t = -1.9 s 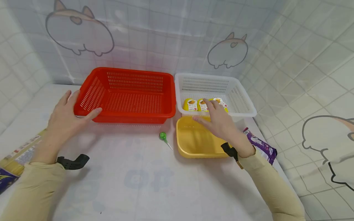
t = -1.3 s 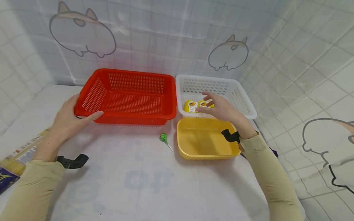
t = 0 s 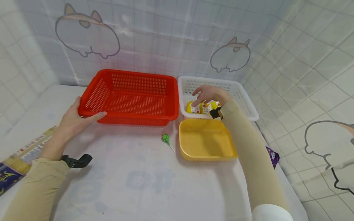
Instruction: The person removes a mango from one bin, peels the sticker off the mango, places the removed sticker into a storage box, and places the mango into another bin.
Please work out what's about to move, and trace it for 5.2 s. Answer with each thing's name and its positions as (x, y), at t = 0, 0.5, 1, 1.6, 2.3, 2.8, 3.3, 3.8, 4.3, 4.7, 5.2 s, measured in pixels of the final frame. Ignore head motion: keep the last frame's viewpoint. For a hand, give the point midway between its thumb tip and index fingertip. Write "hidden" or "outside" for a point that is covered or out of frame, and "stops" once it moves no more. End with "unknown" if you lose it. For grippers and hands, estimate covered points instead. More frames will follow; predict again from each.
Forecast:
yellow mango: (192, 109) (192, 109) (192, 108) (191, 108) (191, 107) (191, 107) (191, 106) (192, 105) (192, 103) (192, 102) (193, 100)
white fruit label sticker: (195, 108) (195, 108) (193, 107) (190, 107) (189, 106) (189, 106) (189, 105) (191, 102) (191, 99) (192, 98) (194, 96)
right hand: (187, 101) (186, 104) (185, 107) (184, 109) (183, 109) (183, 110) (183, 109) (184, 104) (183, 101) (185, 100) (186, 98)

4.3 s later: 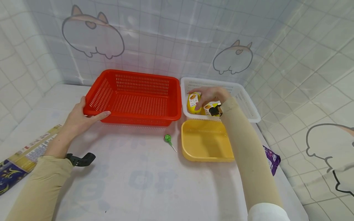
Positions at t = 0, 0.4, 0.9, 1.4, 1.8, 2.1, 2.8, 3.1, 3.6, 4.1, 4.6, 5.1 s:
yellow mango: (195, 104) (194, 103) (196, 101) (196, 100) (196, 99) (196, 100) (192, 105) (189, 110) (183, 119) (176, 128) (169, 133) (159, 140)
white fruit label sticker: (194, 100) (194, 99) (197, 97) (198, 96) (199, 96) (199, 98) (196, 103) (193, 109) (188, 118) (180, 128) (172, 133) (163, 140)
right hand: (186, 102) (187, 101) (189, 99) (190, 97) (190, 97) (190, 98) (187, 105) (184, 109) (178, 119) (171, 128) (163, 133) (154, 140)

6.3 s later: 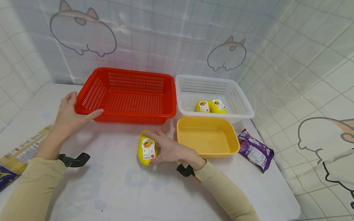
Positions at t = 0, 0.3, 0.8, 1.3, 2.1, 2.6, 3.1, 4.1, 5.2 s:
left hand: (80, 99) (87, 95) (111, 108) (130, 133) (140, 145) (141, 145) (143, 146) stops
right hand: (139, 150) (139, 150) (142, 148) (141, 146) (139, 147) (143, 142) (145, 139) stops

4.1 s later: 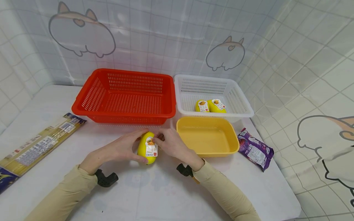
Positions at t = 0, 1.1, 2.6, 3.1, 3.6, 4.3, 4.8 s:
white fruit label sticker: (152, 147) (151, 147) (151, 146) (152, 144) (156, 137) (159, 136) (164, 133)
right hand: (147, 141) (146, 141) (146, 140) (147, 137) (152, 133) (156, 131) (161, 130)

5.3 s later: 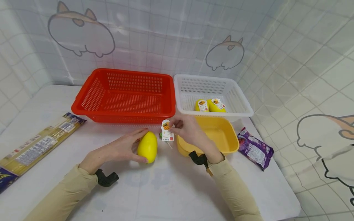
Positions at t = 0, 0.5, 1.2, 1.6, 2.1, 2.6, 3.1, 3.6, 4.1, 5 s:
white fruit label sticker: (167, 131) (175, 128) (183, 127) (185, 130) (187, 133) (186, 136) stops
right hand: (164, 130) (172, 129) (180, 129) (182, 131) (182, 134) (182, 136) (181, 137) (181, 138) (182, 138) (187, 137)

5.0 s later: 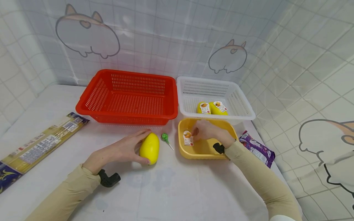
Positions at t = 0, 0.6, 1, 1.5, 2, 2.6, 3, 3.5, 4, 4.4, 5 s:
right hand: (188, 138) (190, 135) (189, 136) (186, 137) (178, 138) (164, 141) (154, 143) (147, 142) stops

